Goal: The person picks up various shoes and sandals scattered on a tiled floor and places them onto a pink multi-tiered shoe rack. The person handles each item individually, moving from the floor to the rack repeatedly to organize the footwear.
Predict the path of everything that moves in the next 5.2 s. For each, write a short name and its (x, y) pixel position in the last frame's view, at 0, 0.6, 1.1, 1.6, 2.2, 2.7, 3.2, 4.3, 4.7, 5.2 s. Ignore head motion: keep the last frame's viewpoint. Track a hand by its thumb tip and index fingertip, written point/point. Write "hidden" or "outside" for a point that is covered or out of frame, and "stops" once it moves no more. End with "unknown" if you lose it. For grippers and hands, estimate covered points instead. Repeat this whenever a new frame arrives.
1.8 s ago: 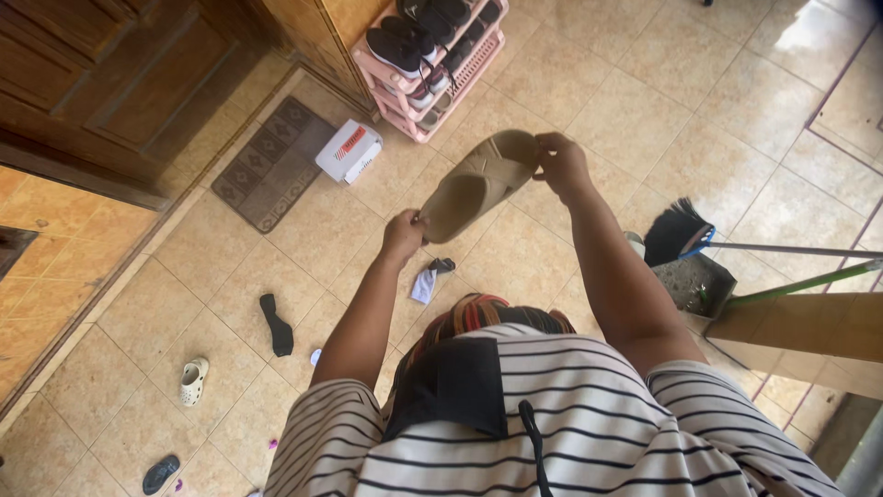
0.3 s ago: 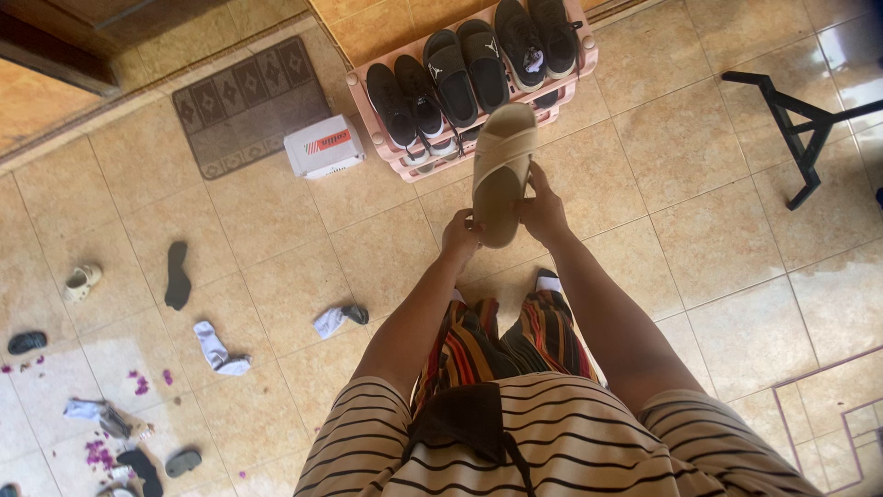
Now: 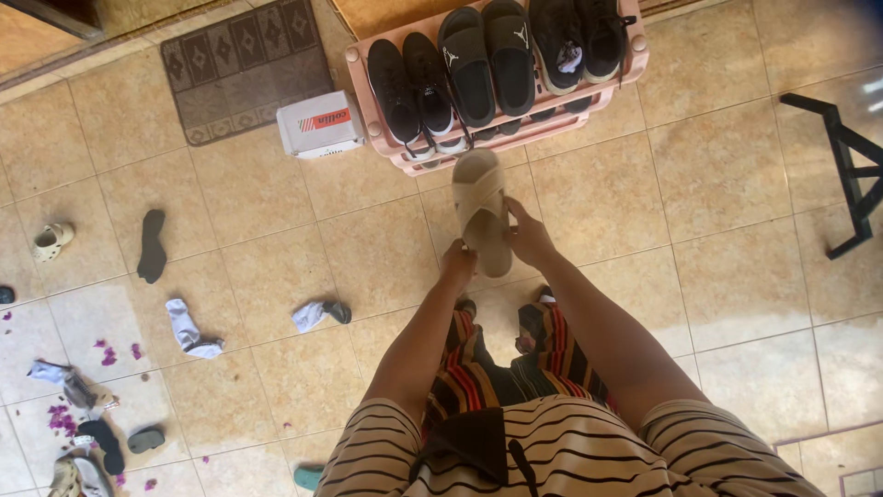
beige cross-strap slide sandal: (481, 211) (467, 202) (456, 200) (455, 197) (467, 195) (473, 185) (468, 183) (451, 182) stops
left hand: (474, 250)/(470, 242) (464, 232)/(460, 229) (449, 213)/(445, 212) (447, 207)/(444, 204) (461, 206)/(457, 199) (462, 182)/(457, 179) (479, 199)/(468, 190) (476, 224)/(465, 200) (472, 240)/(458, 213) (442, 298)/(417, 265)
right hand: (503, 232)/(504, 194) (479, 215)/(481, 189) (475, 191)/(481, 179) (475, 179)/(482, 180) (497, 168)/(502, 164) (502, 179)/(506, 166) (495, 191)/(492, 177) (482, 210)/(490, 187) (487, 225)/(495, 198) (457, 277)/(463, 239)

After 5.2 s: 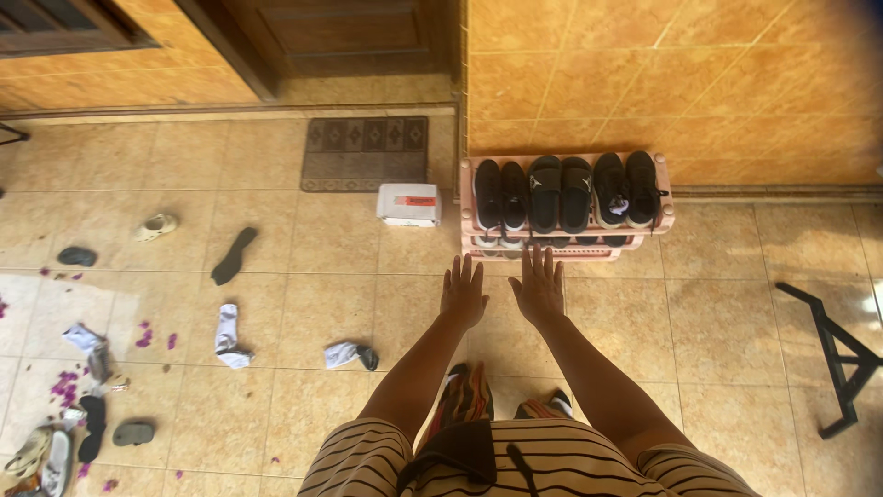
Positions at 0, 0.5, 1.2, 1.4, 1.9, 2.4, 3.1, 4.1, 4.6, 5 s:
left hand: (486, 299)/(478, 262) (440, 338)/(428, 297) (339, 371)/(322, 331) (289, 375)/(269, 335) (224, 357)/(197, 321) (162, 314)/(133, 280) (61, 298)/(36, 264) outside outside outside
right hand: (511, 279)/(527, 249) (480, 315)/(493, 276) (371, 340)/(376, 301) (324, 343)/(330, 303) (253, 321)/(256, 282) (189, 278)/(188, 241) (86, 268)/(91, 234) outside outside outside

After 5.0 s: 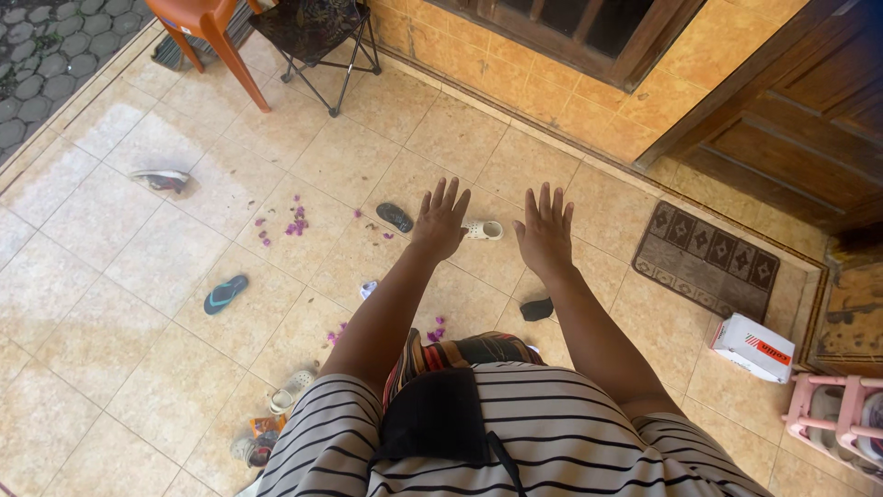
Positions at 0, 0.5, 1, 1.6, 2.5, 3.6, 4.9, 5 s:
left hand: (465, 232)/(466, 190) (396, 173)/(399, 133) (345, 136)/(345, 97) (325, 95)/(323, 59) (220, 130)/(225, 94) (92, 126)/(94, 89) (16, 53)/(18, 23) (17, 57)/(20, 28)
right hand: (514, 223)/(530, 191) (438, 171)/(454, 142) (376, 126)/(390, 98) (353, 89)/(368, 64) (237, 136)/(255, 113) (106, 132)/(121, 107) (38, 62)/(53, 41) (36, 64)/(51, 43)

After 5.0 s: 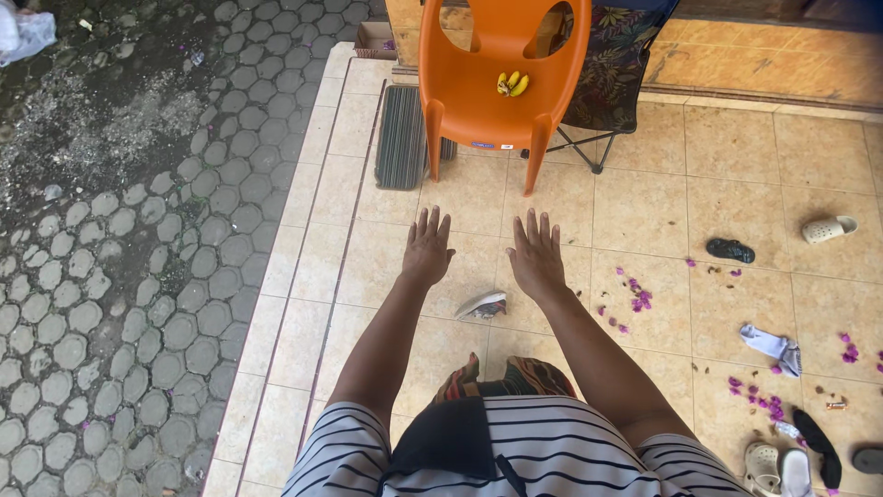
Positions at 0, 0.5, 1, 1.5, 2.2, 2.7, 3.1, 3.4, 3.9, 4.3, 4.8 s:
gray-beige strap sneaker with red lining: (483, 306) (483, 306) (483, 306) (483, 306) (459, 292) (472, 284) (490, 281) (534, 271) (624, 280) (698, 292) (820, 319)
left hand: (452, 251)/(446, 215) (445, 254)/(441, 226) (447, 254)/(446, 232) (441, 299)/(439, 283) (439, 299)/(437, 291) (455, 280)/(454, 279) (470, 269)/(463, 263) (510, 253)/(504, 243) (579, 252)/(587, 244) (661, 257)/(669, 245) (780, 279)/(783, 265)
right hand: (508, 251)/(517, 219) (491, 252)/(499, 224) (475, 246)/(481, 224) (470, 286)/(473, 267) (470, 294)/(479, 273) (495, 271)/(507, 258) (518, 280)/(525, 265) (578, 278)/(581, 269) (659, 327)/(685, 303) (739, 348)/(782, 328) outside

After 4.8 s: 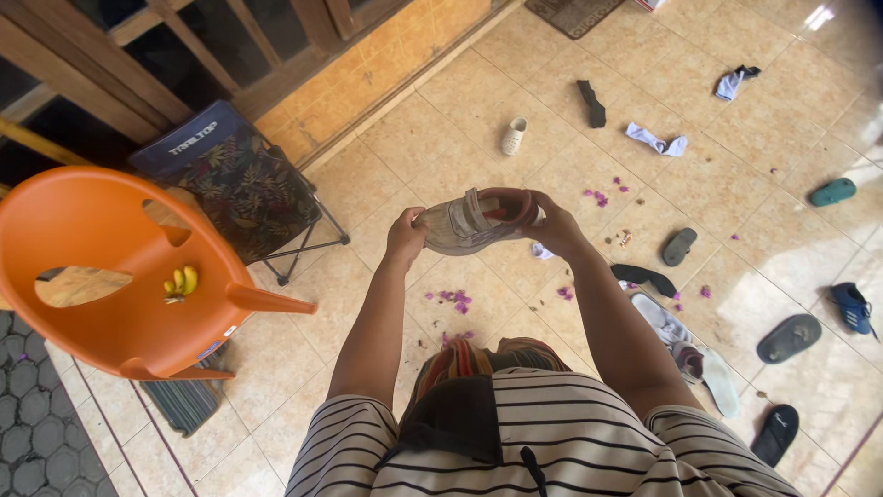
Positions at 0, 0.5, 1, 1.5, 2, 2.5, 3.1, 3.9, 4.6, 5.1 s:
gray-beige strap sneaker with red lining: (477, 221) (557, 162) (623, 81) (689, 20) outside outside outside outside outside outside
left hand: (427, 226)/(423, 214) (497, 167)/(493, 156) (562, 95)/(561, 84) (624, 46)/(624, 36) outside outside outside outside outside outside
right hand: (519, 234)/(528, 195) (586, 191)/(603, 154) (643, 122)/(671, 90) (701, 64)/(731, 39) (747, 1)/outside outside outside outside outside outside

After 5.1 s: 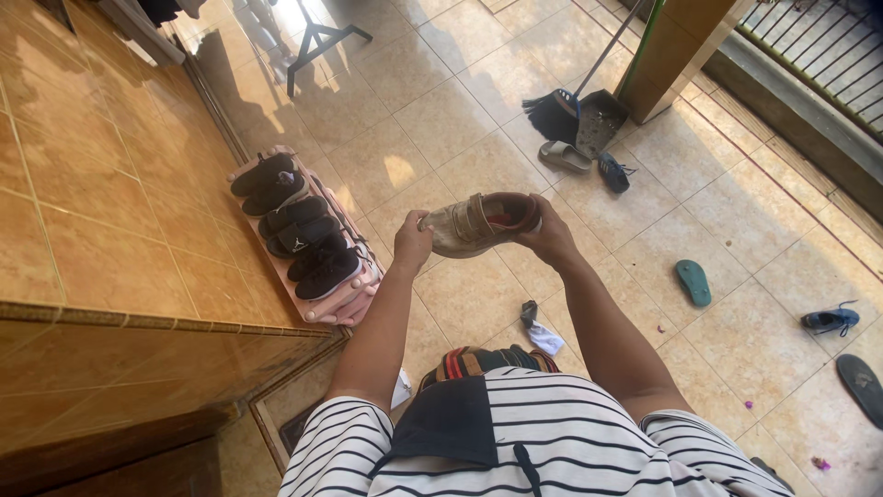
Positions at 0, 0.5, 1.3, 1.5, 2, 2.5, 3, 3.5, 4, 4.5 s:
gray-beige strap sneaker with red lining: (479, 225) (465, 203) (462, 195) (463, 194) (460, 181) (457, 168) (448, 156) (424, 147) (413, 153) (398, 164)
left hand: (431, 226)/(425, 212) (419, 203)/(415, 191) (419, 199)/(414, 188) (419, 197)/(415, 186) (415, 187)/(409, 176) (412, 181)/(399, 181) (406, 173)/(398, 175) (385, 163)/(379, 166) (381, 170)/(373, 173) (370, 181)/(365, 183)
right hand: (506, 236)/(526, 195) (490, 216)/(512, 172) (487, 198)/(504, 161) (491, 191)/(509, 159) (496, 166)/(506, 144) (493, 150)/(502, 129) (480, 135)/(486, 113) (450, 126)/(455, 104) (438, 131)/(442, 112) (421, 143)/(419, 126)

